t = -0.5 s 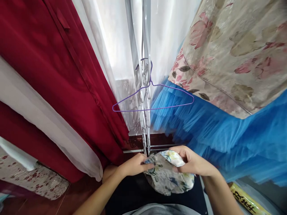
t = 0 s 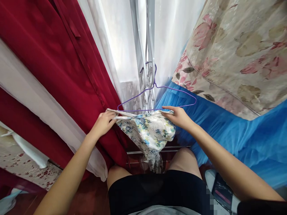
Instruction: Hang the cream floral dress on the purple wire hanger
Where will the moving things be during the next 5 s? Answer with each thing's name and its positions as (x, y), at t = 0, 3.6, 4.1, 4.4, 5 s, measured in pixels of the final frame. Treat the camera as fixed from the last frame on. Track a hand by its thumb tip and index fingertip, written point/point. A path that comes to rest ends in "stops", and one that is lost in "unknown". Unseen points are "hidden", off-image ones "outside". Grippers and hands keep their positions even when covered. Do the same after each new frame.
cream dress with blue flowers: (149, 133) (139, 137) (143, 135) (152, 133) (151, 131)
purple wire hanger: (156, 97) (147, 100) stops
left hand: (118, 119)/(120, 119) (123, 153)/(133, 146) (133, 154)/(129, 151) (152, 156)/(153, 154) (162, 157)/(161, 162)
right hand: (163, 113)/(162, 108) (160, 152)/(157, 152) (156, 149)/(159, 156) (148, 155)/(154, 163) (153, 103)/(152, 112)

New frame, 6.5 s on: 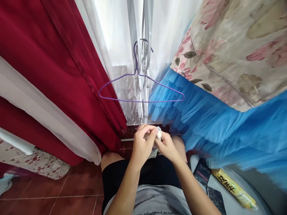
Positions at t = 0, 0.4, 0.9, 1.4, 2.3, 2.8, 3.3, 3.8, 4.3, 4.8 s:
cream dress with blue flowers: (156, 137) (175, 143) (146, 120) (142, 119) (146, 114) (91, 160) (135, 122) (142, 123) (143, 121) (151, 117)
purple wire hanger: (140, 87) (140, 87) (140, 87) (140, 87) (123, 67) (79, 111) (163, 79) (150, 82) stops
left hand: (156, 129)/(157, 132) (161, 148)/(155, 149) (128, 122)/(125, 127) (99, 102)/(103, 103) (112, 78)/(111, 80) (111, 83)/(124, 89) (101, 99)/(122, 98) (136, 136)/(132, 131) (135, 144)/(133, 137) (150, 140)/(150, 139)
right hand: (151, 138)/(148, 134) (185, 119)/(186, 121) (153, 77)/(156, 86) (154, 86)/(164, 89) (187, 64)/(182, 78) (145, 127)/(135, 103) (181, 109)/(187, 84) (188, 108)/(184, 87) (148, 134)/(149, 142) (151, 138)/(149, 147)

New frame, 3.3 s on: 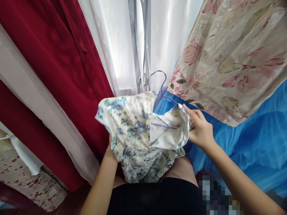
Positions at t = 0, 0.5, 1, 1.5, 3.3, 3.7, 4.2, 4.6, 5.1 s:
cream dress with blue flowers: (141, 137) (147, 138) (148, 136) (155, 133) (158, 131) (165, 137) (180, 167) (172, 172) (145, 144)
purple wire hanger: (161, 105) (152, 106) stops
left hand: (114, 118)/(129, 116) (142, 152)/(138, 147) (140, 161)/(138, 154) (155, 156)/(155, 155) unknown
right hand: (180, 125)/(181, 105) (186, 124)/(179, 107) (153, 150)/(155, 158) (156, 154)/(155, 163) (157, 138)/(156, 145) (176, 148)/(173, 147) (171, 184)/(168, 178) (185, 171)/(183, 167) (163, 122)/(159, 113)

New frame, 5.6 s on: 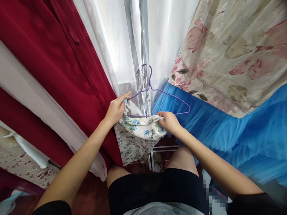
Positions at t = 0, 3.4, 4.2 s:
cream dress with blue flowers: (138, 133) (136, 135) (141, 127)
purple wire hanger: (152, 100) (140, 99) (140, 99)
right hand: (161, 120)/(155, 118) (147, 147)/(150, 156) (149, 149)/(152, 155)

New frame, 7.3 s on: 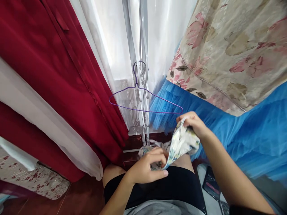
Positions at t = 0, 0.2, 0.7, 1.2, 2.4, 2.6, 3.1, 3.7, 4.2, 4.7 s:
cream dress with blue flowers: (178, 146) (171, 142) (159, 135) (154, 135) (148, 127) (147, 126) (144, 121) (98, 206) (121, 144) (134, 119)
purple wire hanger: (141, 99) (141, 99) (141, 99) (141, 99) (139, 95) (138, 90) (127, 83) (90, 126) (152, 107) (145, 84)
left hand: (169, 171)/(164, 171) (165, 152)/(162, 150) (141, 139)/(137, 128) (131, 137)/(130, 127) (110, 94)/(115, 103) (120, 94)/(116, 99) (116, 90)/(113, 98) (109, 102)/(114, 115) (188, 102)/(185, 101) unknown
right hand: (181, 124)/(184, 128) (181, 99)/(183, 103) (160, 96)/(160, 98) (156, 96)/(158, 102) (187, 101)/(170, 107) (189, 99)/(179, 100) (180, 89)/(163, 93) outside/(127, 187) (172, 135)/(183, 106) (177, 106)/(176, 86)

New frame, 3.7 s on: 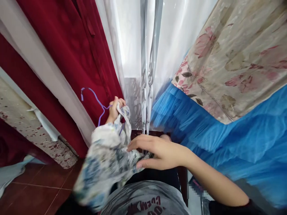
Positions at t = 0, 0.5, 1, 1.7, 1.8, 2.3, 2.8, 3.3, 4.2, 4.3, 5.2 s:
cream dress with blue flowers: (108, 160) (124, 129) (137, 112) (148, 120) (147, 122) (143, 125) (145, 125) (150, 121) (150, 128) (151, 128) (153, 122)
purple wire hanger: (104, 112) (152, 105) (149, 86) (153, 94) stops
left hand: (119, 96)/(121, 107) (180, 105)/(180, 104) unknown
right hand: (139, 168)/(127, 150) (165, 129)/(176, 107) (172, 107)/(173, 91) (176, 123)/(186, 112) (166, 139)/(167, 135) (151, 138)/(152, 142) (153, 144)/(156, 150) (151, 134)/(153, 142) (154, 99)/(158, 105) (153, 100)/(158, 107) (156, 124)/(160, 129)

